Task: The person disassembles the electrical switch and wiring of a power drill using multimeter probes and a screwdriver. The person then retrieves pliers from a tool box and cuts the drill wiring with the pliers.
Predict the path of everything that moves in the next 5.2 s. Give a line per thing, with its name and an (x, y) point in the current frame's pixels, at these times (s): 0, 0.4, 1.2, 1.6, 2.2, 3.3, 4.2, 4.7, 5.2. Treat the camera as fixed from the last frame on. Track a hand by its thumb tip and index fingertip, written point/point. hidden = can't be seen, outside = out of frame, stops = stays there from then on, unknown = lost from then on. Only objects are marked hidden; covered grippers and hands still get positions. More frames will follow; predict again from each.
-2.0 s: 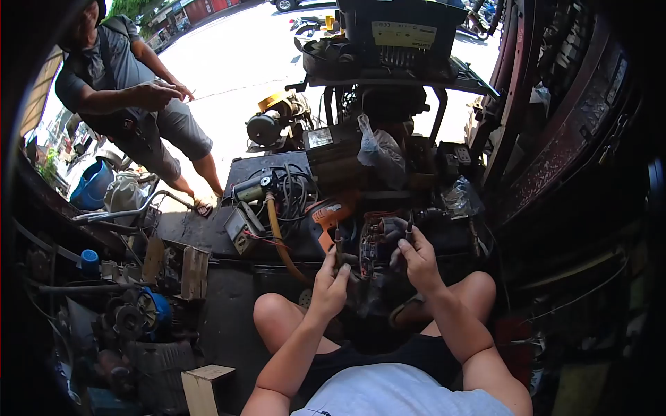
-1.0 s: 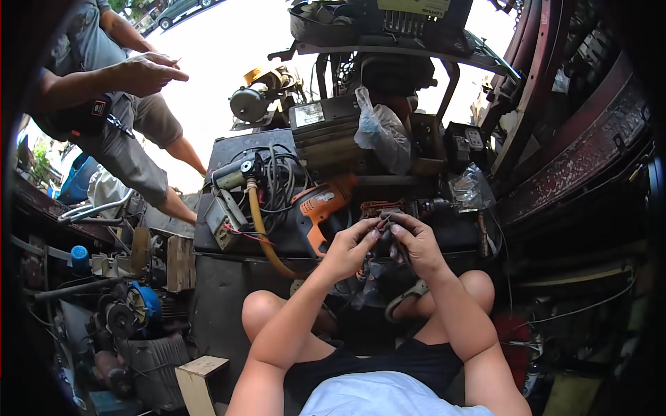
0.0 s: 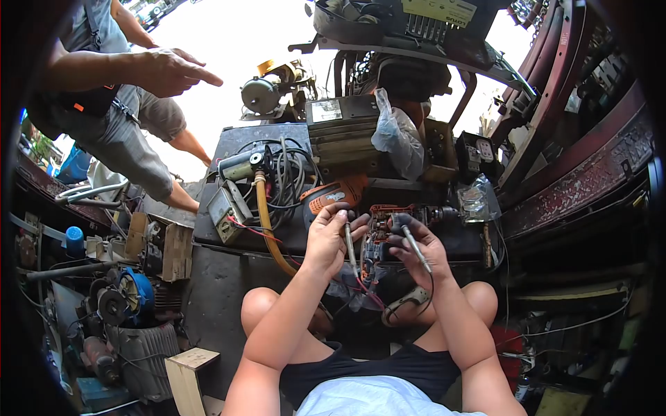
multimeter probe with red lead: (350, 248) (373, 234) (349, 221) (358, 222) (362, 220) (363, 221) (357, 264) (354, 284) (353, 277)
multimeter probe with black lead: (414, 248) (412, 252) (410, 248) (401, 249) (399, 250) (400, 253) (388, 269) (381, 276) (389, 263)
left hand: (342, 210)/(343, 205) (358, 218)/(352, 195) (366, 222)/(361, 216) (371, 223)/(367, 216) (375, 220)/(371, 214) (375, 221)/(371, 216) (343, 281)/(350, 275) (365, 289)/(359, 278) (368, 285)/(357, 276)
right hand: (407, 239)/(401, 218) (393, 248)/(388, 232) (398, 243)/(400, 235) (392, 246)/(394, 236) (392, 245)/(393, 237) (392, 249)/(394, 237) (391, 269)/(386, 264) (377, 280)/(381, 271) (379, 264)/(385, 265)

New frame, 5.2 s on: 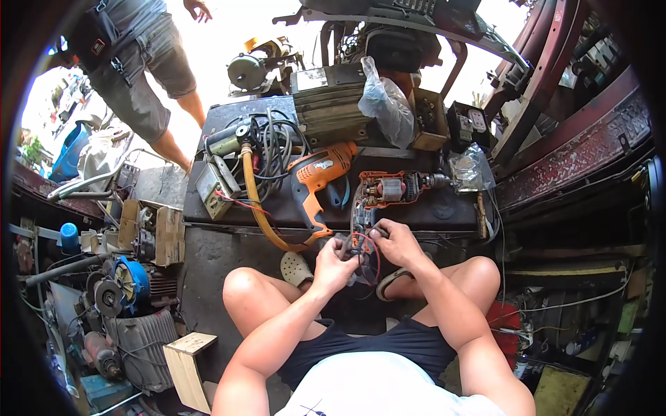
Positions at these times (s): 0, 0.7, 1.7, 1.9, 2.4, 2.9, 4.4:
left hand: (360, 255)/(349, 246) (365, 258)/(356, 247) (358, 265)/(353, 253) (363, 257)/(355, 245) (346, 250)/(351, 242) (351, 255)/(347, 244) (305, 189)/(280, 160)
right hand: (370, 232)/(376, 234) (360, 235)/(362, 242) (359, 237)/(364, 244) (362, 238)/(363, 243) (362, 250)/(362, 245) (389, 271)/(385, 267) (419, 180)/(417, 175)

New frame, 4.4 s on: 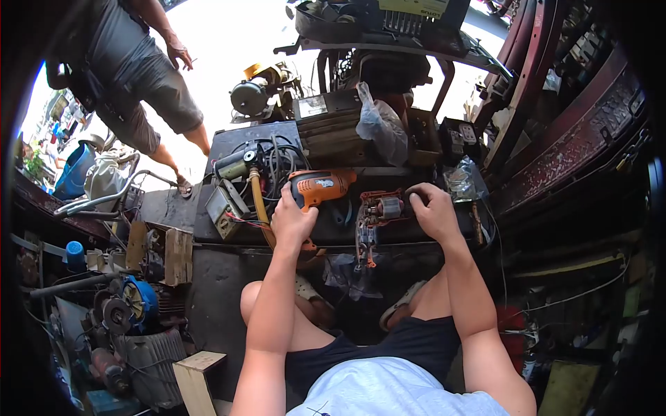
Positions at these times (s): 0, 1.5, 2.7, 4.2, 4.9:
drill trigger switch with wiring: (365, 235) (365, 233) (368, 231) (363, 212) (352, 209)
left hand: (312, 209)/(287, 183) (357, 245)/(354, 244) (364, 249)/(359, 246) (349, 218)/(347, 213) (347, 205)/(346, 206)
right hand: (415, 194)/(412, 190) (374, 223)/(372, 232) (378, 222)/(374, 232) (389, 197)/(377, 228) (376, 208)/(366, 215)

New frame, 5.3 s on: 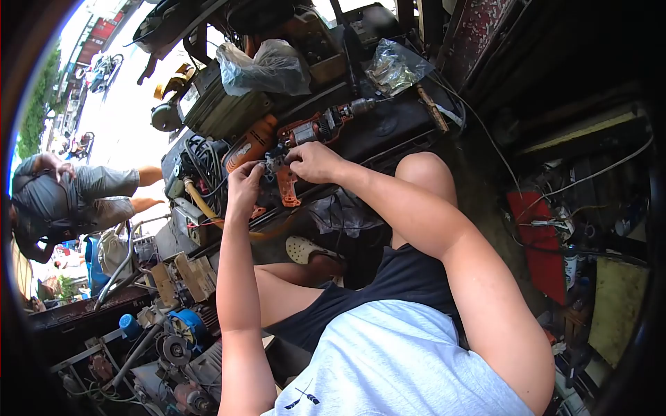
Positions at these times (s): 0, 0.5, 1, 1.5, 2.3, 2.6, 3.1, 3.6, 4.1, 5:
screwdriver with black and red handle: hidden hidden hidden (327, 124) (308, 181) (305, 182) (311, 180) (311, 181) (306, 179) (303, 176)
right hand: (293, 165)/(288, 161) (296, 173)/(292, 168) (348, 82)/(359, 74) (346, 140)/(340, 123) (324, 190)/(319, 178) (320, 191)/(314, 177) (332, 179)/(319, 179) (334, 179)/(321, 182) (323, 181)/(315, 182) (316, 187)/(321, 170)

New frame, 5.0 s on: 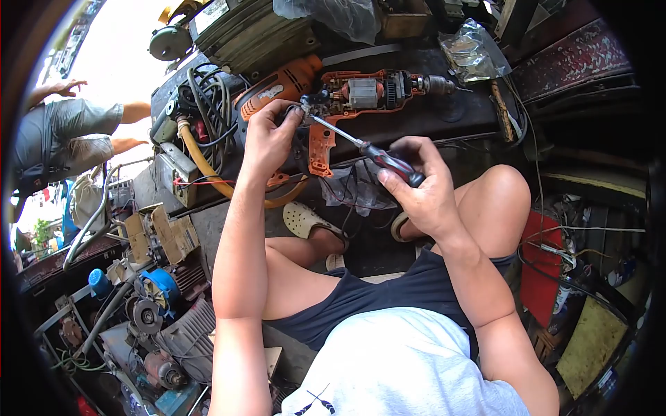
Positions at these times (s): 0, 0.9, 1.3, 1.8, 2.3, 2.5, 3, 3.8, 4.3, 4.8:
drill trigger switch with wiring: (307, 107) (308, 109) (308, 109) (310, 109) (311, 109) (310, 109) (311, 114) (304, 125) (302, 128) (292, 128)
screwdriver with black and red handle: (368, 150) (367, 158) (359, 162) (367, 155) (370, 151) (368, 142) (328, 100) (326, 102) (334, 96) (306, 153)
left hand: (298, 111)/(300, 112) (300, 113)/(299, 116) (299, 111)/(299, 114) (300, 112)/(299, 115) (300, 114)/(299, 116) (297, 112)/(300, 114) (293, 112)/(288, 115) (281, 124)/(275, 113) (275, 142)/(259, 120) (267, 164)/(269, 146)
right hand: (386, 170)/(394, 147) (400, 156)/(379, 168) (374, 181)/(382, 166) (395, 157)/(382, 165) (394, 158)/(400, 156) (393, 161)/(408, 146) (328, 107)/(315, 83) (322, 114)/(309, 94) (323, 104)/(325, 91) (279, 168)/(287, 170)

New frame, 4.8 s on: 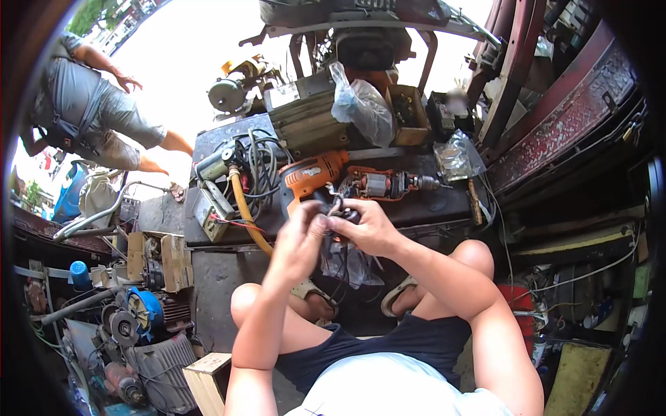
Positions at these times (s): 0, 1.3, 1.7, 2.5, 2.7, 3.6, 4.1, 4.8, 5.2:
drill trigger switch with wiring: (327, 201) (342, 201) (342, 201) (342, 201) hidden hidden hidden hidden hidden
screwdriver with black and red handle: (346, 215) (317, 228) (308, 221) (382, 262) (378, 258) hidden hidden hidden hidden
left hand: (322, 216)/(320, 207) (335, 229)/(326, 243) (322, 221)/(311, 239) (391, 272)/(377, 271) (387, 264)/(378, 264) (415, 267)/(389, 279) (308, 289)/(297, 282) (315, 349)/(309, 339) (314, 392)/(306, 385)
right hand: (329, 220)/(330, 224) (467, 147)/(471, 146) (454, 140)/(462, 134) (477, 167)/(477, 159) (448, 162)/(459, 146) (501, 355)/(513, 350) outside outside outside

